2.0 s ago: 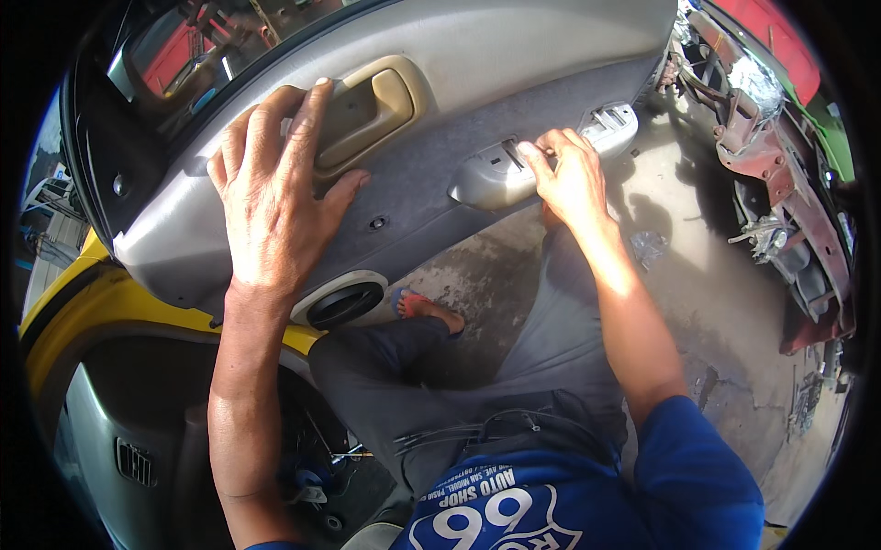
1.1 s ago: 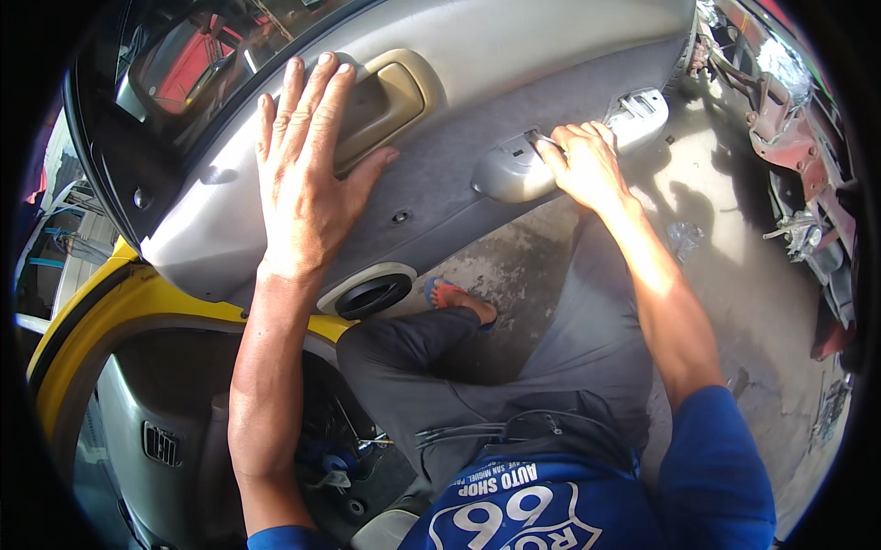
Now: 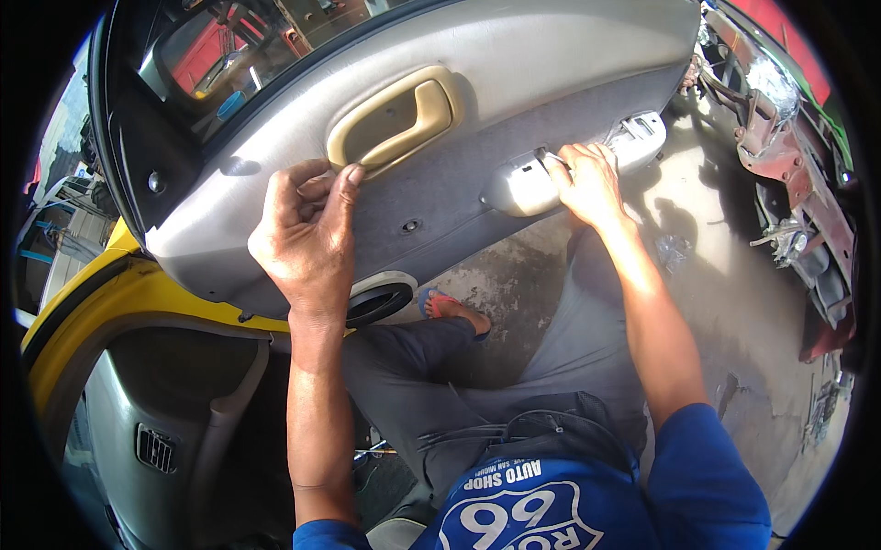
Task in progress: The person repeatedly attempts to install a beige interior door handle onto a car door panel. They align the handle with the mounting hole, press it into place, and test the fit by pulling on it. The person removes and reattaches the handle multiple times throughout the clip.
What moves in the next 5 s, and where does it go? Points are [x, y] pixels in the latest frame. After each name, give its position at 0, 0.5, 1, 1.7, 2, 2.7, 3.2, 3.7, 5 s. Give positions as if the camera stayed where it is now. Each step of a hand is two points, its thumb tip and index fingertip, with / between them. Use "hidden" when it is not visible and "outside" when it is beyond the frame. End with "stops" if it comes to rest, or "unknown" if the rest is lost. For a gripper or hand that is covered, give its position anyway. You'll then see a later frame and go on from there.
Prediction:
beige interior door handle: [391, 124] [405, 129] [430, 141] [411, 133] [411, 134] [410, 129] [426, 128] [420, 126] [416, 125]
left hand: [356, 172]/[335, 164] [383, 186]/[349, 165] [407, 209]/[384, 195] [391, 198]/[357, 168] [385, 200]/[355, 171] [374, 178]/[352, 173] [380, 187]/[357, 177] [374, 169]/[346, 133] [386, 169]/[366, 169]
right hand: [550, 163]/[562, 166] [555, 165]/[567, 171] [569, 175]/[582, 181] [560, 170]/[574, 174] [556, 168]/[569, 174] [551, 149]/[549, 127] [492, 113]/[503, 100] [478, 115]/[488, 102] [470, 95]/[475, 79]

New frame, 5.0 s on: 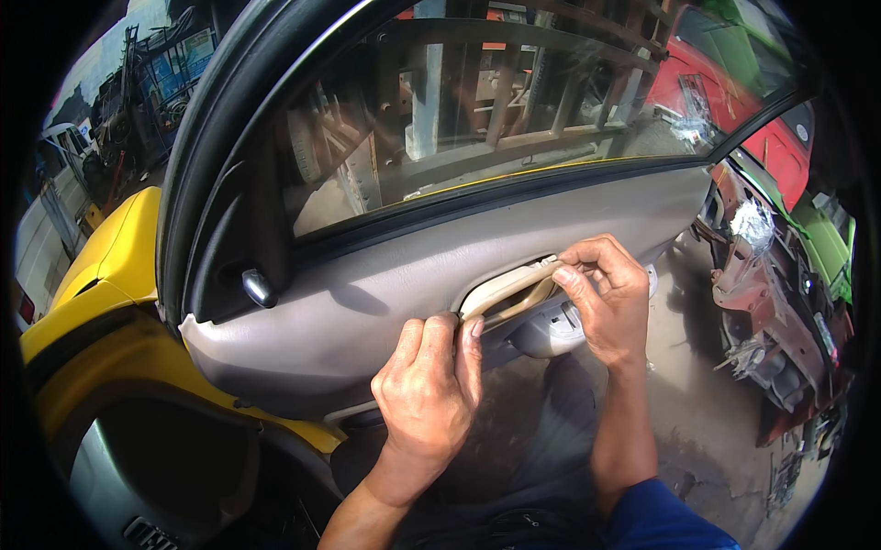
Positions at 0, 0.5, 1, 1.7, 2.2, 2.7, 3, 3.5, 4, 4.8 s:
beige interior door handle: [509, 293] [509, 296] [503, 289] [484, 271] [463, 274] [448, 271] [463, 272] [491, 282] [504, 287] [515, 300]
left hand: [478, 330]/[462, 327] [476, 331]/[463, 329] [458, 348]/[445, 308] [461, 320]/[481, 251] [436, 324]/[450, 254] [404, 329]/[425, 262] [407, 329]/[448, 260] [446, 329]/[463, 265] [462, 325]/[450, 317] [492, 353]/[473, 344]
right hand: [553, 272]/[561, 259] [549, 271]/[557, 259] [551, 289]/[560, 290] [527, 338]/[549, 300] [525, 339]/[544, 306] [527, 342]/[546, 310] [531, 342]/[549, 309] [539, 343]/[556, 309] [543, 347]/[561, 311] [544, 351]/[564, 317]

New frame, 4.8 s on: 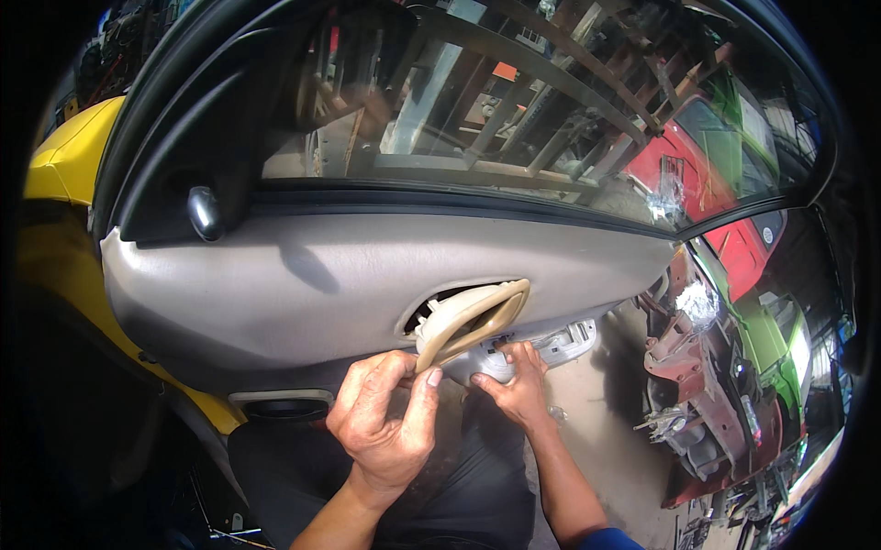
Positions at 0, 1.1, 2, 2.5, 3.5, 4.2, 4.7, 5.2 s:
beige interior door handle: [471, 322] [479, 318] [470, 309] [473, 305] [456, 293] [494, 323] [494, 323] [484, 325]
left hand: [433, 371]/[416, 358] [442, 370]/[423, 355] [434, 345]/[419, 333] [437, 335]/[426, 332] [439, 325]/[457, 255] [444, 342]/[517, 267] [274, 278]/[228, 143] [431, 344]/[463, 273]

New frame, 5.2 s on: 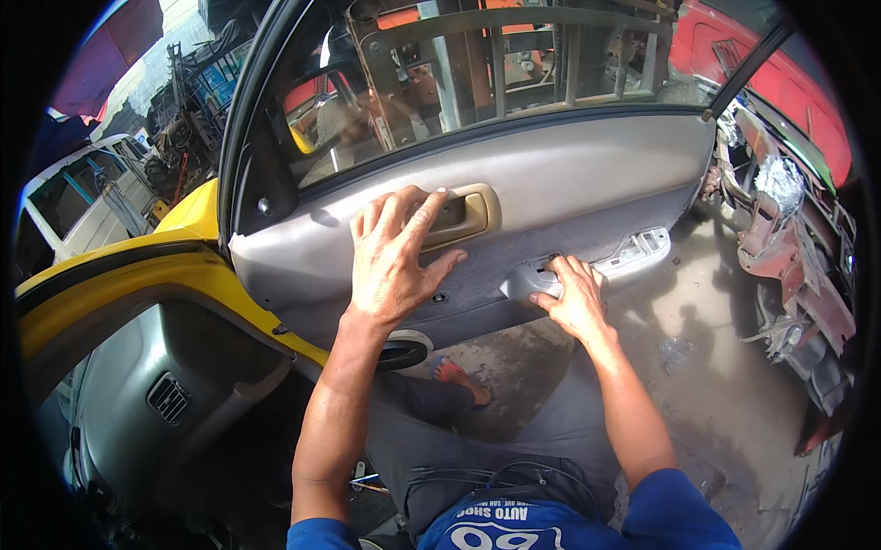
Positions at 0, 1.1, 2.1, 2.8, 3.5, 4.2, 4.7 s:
beige interior door handle: [445, 217] [438, 221] [442, 231] [434, 246] [434, 234] [470, 230] [443, 230]
left hand: [448, 253]/[434, 191] [412, 252]/[389, 227] [449, 268]/[434, 264] [457, 264]/[440, 260] [410, 241]/[425, 227] [408, 215]/[419, 208] [425, 262]/[426, 240]
right hand: [535, 300]/[549, 270] [542, 302]/[555, 270] [551, 299]/[561, 273] [552, 293]/[561, 265] [555, 300]/[566, 271] [542, 297]/[552, 270] [547, 300]/[557, 273]

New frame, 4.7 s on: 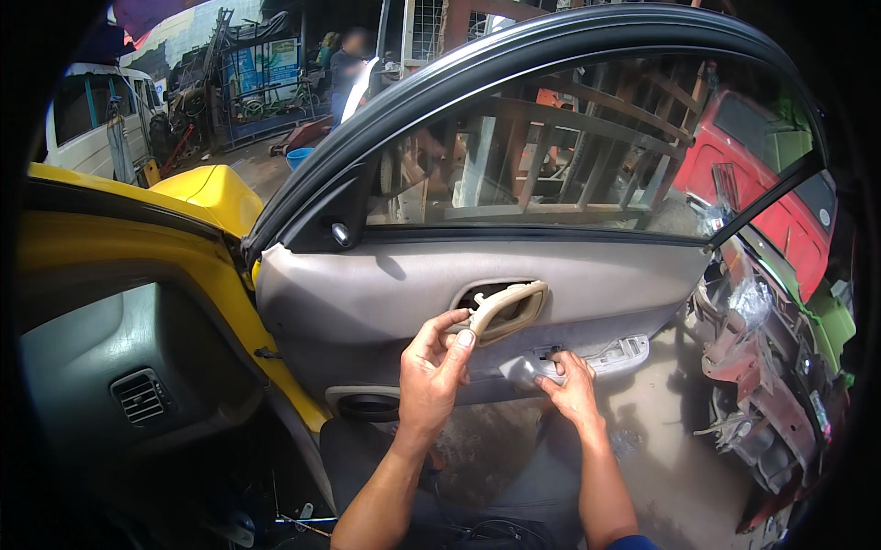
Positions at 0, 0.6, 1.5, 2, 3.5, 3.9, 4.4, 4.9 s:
beige interior door handle: [504, 311] [530, 329] [549, 339] [559, 346] [492, 305] stops
left hand: [472, 334]/[466, 313] [529, 375]/[517, 357] [542, 398]/[541, 376] [503, 361]/[509, 331] [457, 321]/[451, 311] [458, 320]/[450, 312] [459, 318]/[451, 311] [450, 317]/[441, 308]
right hand: [537, 383]/[549, 361] [545, 373]/[557, 355] [551, 327]/[561, 289] [553, 322]/[564, 297] [506, 307]/[516, 278] [510, 304]/[519, 280] [515, 291]/[516, 277] [508, 287]/[508, 271]

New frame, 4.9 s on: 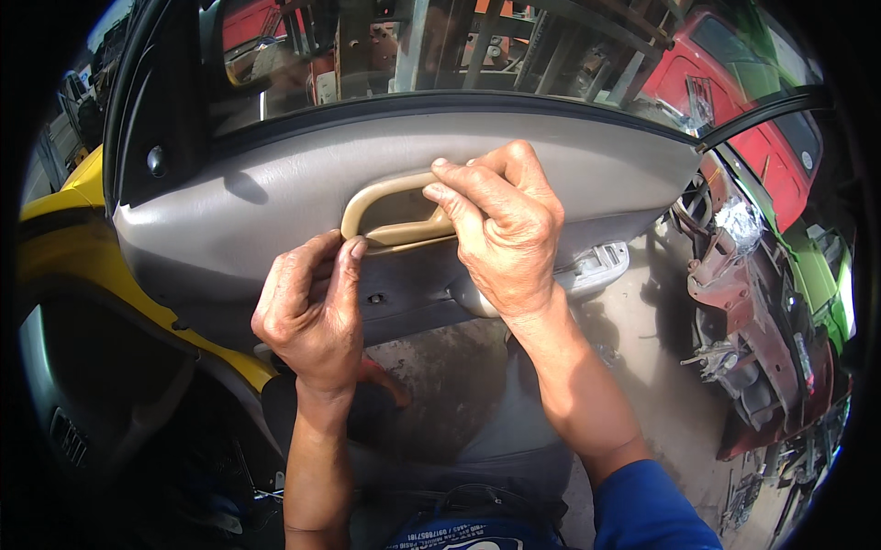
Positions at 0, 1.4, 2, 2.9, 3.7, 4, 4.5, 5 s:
beige interior door handle: [406, 212] [452, 217] [449, 223] [435, 209] [424, 205] [412, 202] [424, 198] [419, 204]
left hand: [355, 243]/[338, 233] [418, 275]/[397, 259] [418, 283]/[392, 269] [396, 257]/[374, 244] [392, 257]/[408, 173] [367, 207]/[370, 175] [376, 224]/[405, 164] [401, 252]/[414, 165]
right hand: [438, 189]/[434, 165] [462, 259]/[452, 235] [454, 262]/[447, 238] [446, 257]/[492, 184] [468, 230]/[461, 166] [465, 230]/[454, 165] [493, 230]/[497, 183] [511, 262]/[525, 271]

